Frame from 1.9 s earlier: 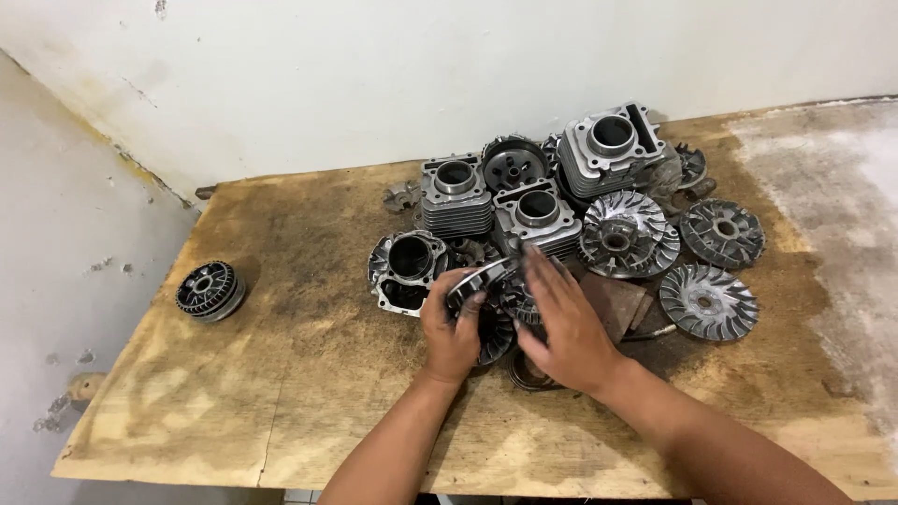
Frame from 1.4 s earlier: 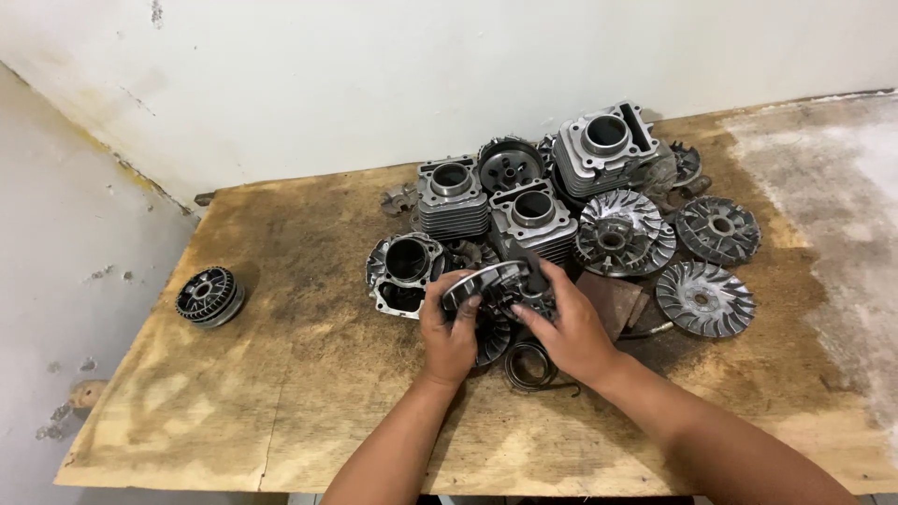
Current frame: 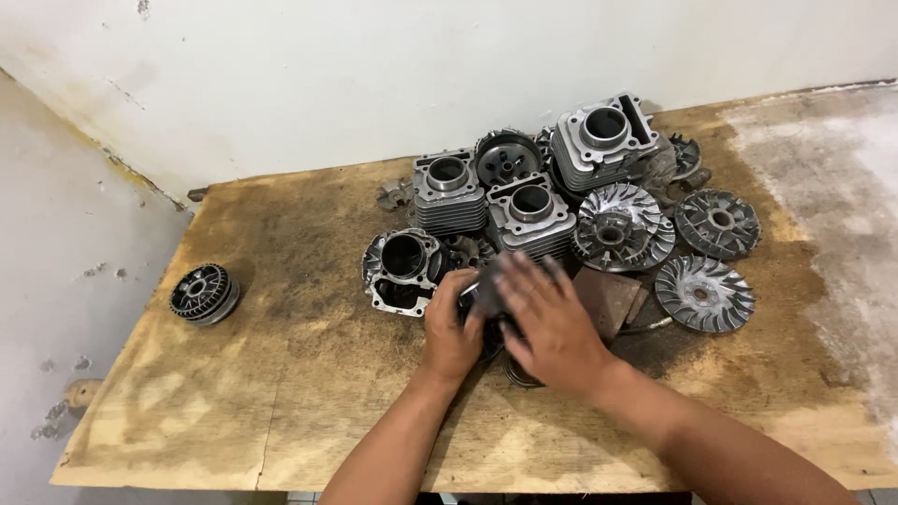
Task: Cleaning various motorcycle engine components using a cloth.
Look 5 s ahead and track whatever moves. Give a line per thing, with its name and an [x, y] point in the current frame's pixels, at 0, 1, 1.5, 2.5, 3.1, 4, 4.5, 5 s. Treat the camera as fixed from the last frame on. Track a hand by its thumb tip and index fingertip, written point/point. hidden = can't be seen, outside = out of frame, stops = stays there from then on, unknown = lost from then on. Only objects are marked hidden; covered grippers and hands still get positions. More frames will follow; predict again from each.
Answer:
small dark gray cloth: [492, 286] [530, 260] [505, 278] [499, 279] [515, 254] [490, 285] [523, 272] [524, 262]
right hand: [502, 325]/[494, 275] [521, 302]/[521, 253] [514, 322]/[500, 282] [511, 332]/[497, 282] [514, 310]/[511, 247] [495, 340]/[480, 296] [520, 300]/[522, 268] [516, 306]/[516, 261]

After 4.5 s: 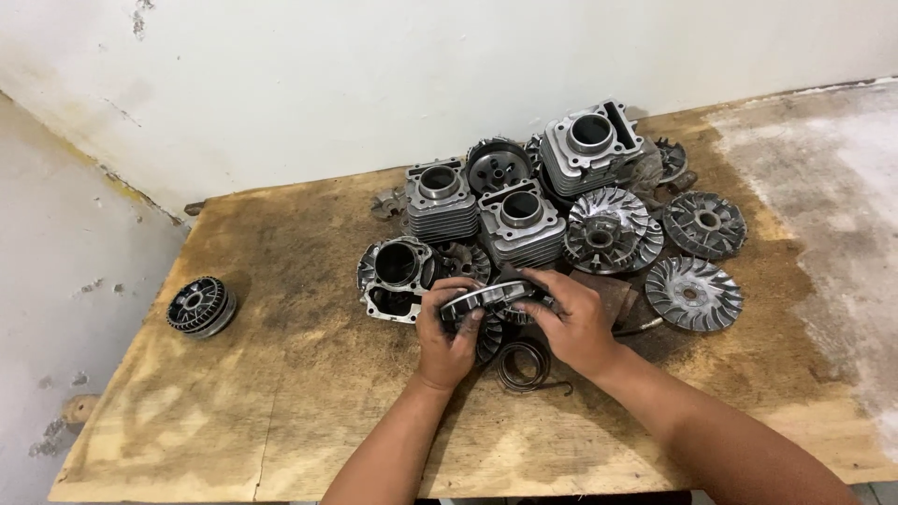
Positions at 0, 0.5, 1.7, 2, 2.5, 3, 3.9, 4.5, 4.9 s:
finned metal pulley disc: [487, 300] [489, 295] [467, 304] [477, 296] [467, 298] [478, 289] [481, 291] [493, 301] [484, 300]
small dark gray cloth: [516, 278] [517, 267] [482, 296] [495, 276] [482, 289] [505, 266] [515, 258] [526, 281] [505, 277]
right hand: [514, 305]/[516, 273] [510, 311]/[509, 267] [484, 360]/[463, 313] [492, 337]/[482, 275] [487, 355]/[467, 305] [494, 330]/[495, 264] [499, 324]/[505, 257] [518, 301]/[521, 271] [506, 316]/[498, 276]

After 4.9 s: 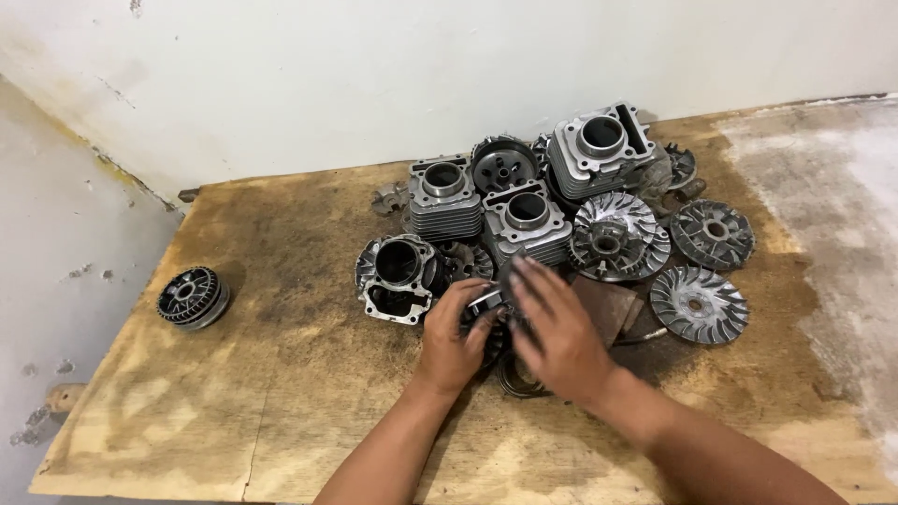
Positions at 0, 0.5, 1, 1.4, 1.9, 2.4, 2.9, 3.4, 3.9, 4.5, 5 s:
finned metal pulley disc: [490, 300] [475, 303] [477, 299] [485, 289] [477, 295] [473, 293] [481, 291] [483, 305] [488, 314] [494, 323] [499, 331]
small dark gray cloth: [512, 278] [490, 294] [498, 286] [520, 261] [499, 282] [507, 271] [502, 270] [497, 278] [509, 290] [515, 303] [519, 295]
left hand: [500, 307]/[488, 291] [489, 304]/[481, 287] [483, 298]/[478, 288] [485, 297]/[472, 292] [486, 296]/[473, 290] [479, 296]/[464, 290] [474, 288]/[467, 280] [435, 282]/[459, 266] [456, 290]/[473, 278] [469, 295]/[485, 291] [473, 302]/[490, 301]
right hand: [511, 317]/[505, 277] [489, 364]/[475, 314] [490, 346]/[485, 294] [502, 326]/[517, 250] [492, 351]/[485, 288] [496, 333]/[500, 261] [496, 336]/[498, 275] [479, 366]/[484, 287] [518, 306]/[501, 293] [524, 308]/[503, 305] [514, 313]/[505, 308]

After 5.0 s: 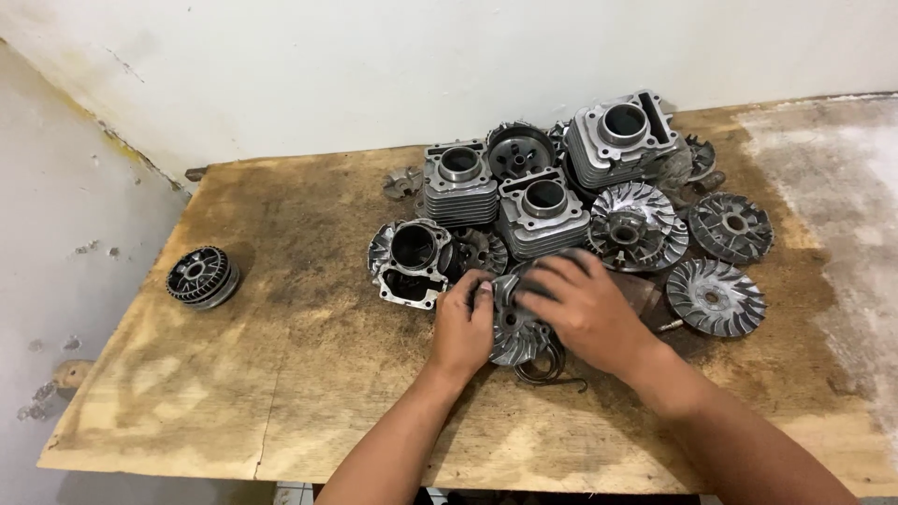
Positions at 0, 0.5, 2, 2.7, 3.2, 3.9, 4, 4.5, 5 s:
small dark gray cloth: [533, 283] [553, 263] [521, 270] [517, 275] [493, 295] [507, 291] [524, 265] [510, 279] [515, 279]
left hand: [486, 289]/[502, 289] [483, 286]/[499, 288] [453, 275]/[500, 285] [447, 280]/[494, 291] [444, 281]/[494, 285] [437, 276]/[488, 293] [451, 274]/[500, 289] [473, 273]/[514, 285] [485, 286]/[493, 280]
right hand: [528, 302]/[518, 297] [560, 274]/[544, 264] [508, 361]/[496, 284] [510, 361]/[496, 283] [503, 390]/[477, 314] [507, 354]/[491, 298] [510, 344]/[505, 281] [515, 339]/[498, 300] [528, 325]/[503, 292]

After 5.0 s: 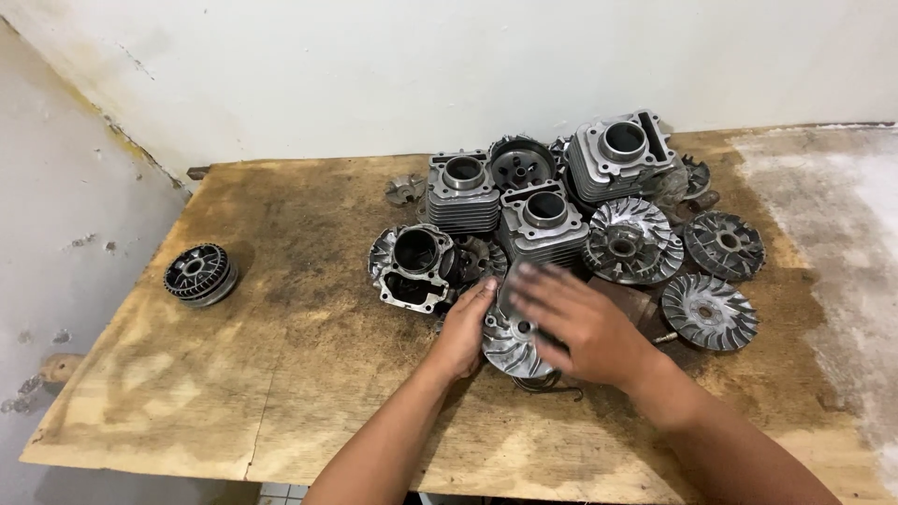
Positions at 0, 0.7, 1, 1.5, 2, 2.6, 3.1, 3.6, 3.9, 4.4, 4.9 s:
finned metal pulley disc: [522, 330] [515, 319] [512, 320] [515, 313] [512, 315] [512, 312] [508, 307] [503, 296] stops
small dark gray cloth: [519, 282] [523, 273] [508, 285] [534, 252] [504, 283] [517, 271] [519, 265] [526, 261] [531, 250] [511, 268] [536, 248]
left hand: [487, 289]/[494, 284] [487, 287]/[499, 285] [481, 285]/[498, 279] [492, 278]/[506, 275] [483, 282]/[500, 276] [488, 280]/[502, 276] [486, 278]/[497, 271] [479, 273]/[492, 264] [480, 273]/[494, 258] [475, 272]/[481, 259] [485, 281]/[486, 266]
right hand: [529, 329]/[507, 294] [523, 325]/[509, 283] [512, 343]/[498, 296] [517, 332]/[515, 265] [508, 357]/[495, 298] [512, 348]/[501, 282] [510, 345]/[504, 280] [506, 342]/[509, 273] [511, 327]/[520, 256] [496, 352]/[499, 279] [504, 334]/[519, 258]

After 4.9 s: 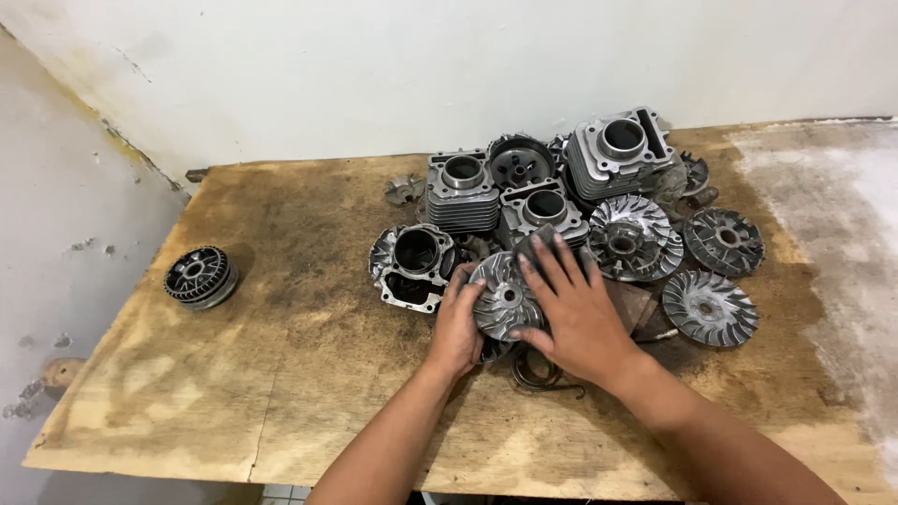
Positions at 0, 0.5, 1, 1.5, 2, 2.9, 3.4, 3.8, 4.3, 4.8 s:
finned metal pulley disc: [509, 296] [507, 299] [506, 298] [503, 295] [500, 288] [498, 286] [503, 288] [499, 286] stops
small dark gray cloth: [537, 248] [516, 269] [533, 252] [512, 271] [535, 252] [512, 268] [542, 243] [537, 247] [518, 259] [526, 252]
left hand: [487, 282]/[488, 267] [492, 280]/[497, 268] [493, 279]/[495, 261] [479, 273]/[482, 255] [473, 270]/[476, 252] [473, 276]/[476, 259] [482, 275]/[484, 257] [477, 270]/[482, 255] [471, 277]/[477, 262] [480, 282]/[469, 249]
right hand: [507, 335]/[520, 258] [496, 358]/[496, 282] [505, 333]/[514, 263] [495, 367]/[496, 288] [510, 326]/[523, 255] [495, 361]/[495, 281] [507, 325]/[525, 254] [499, 335]/[520, 256] [496, 355]/[506, 273] [499, 345]/[517, 261]

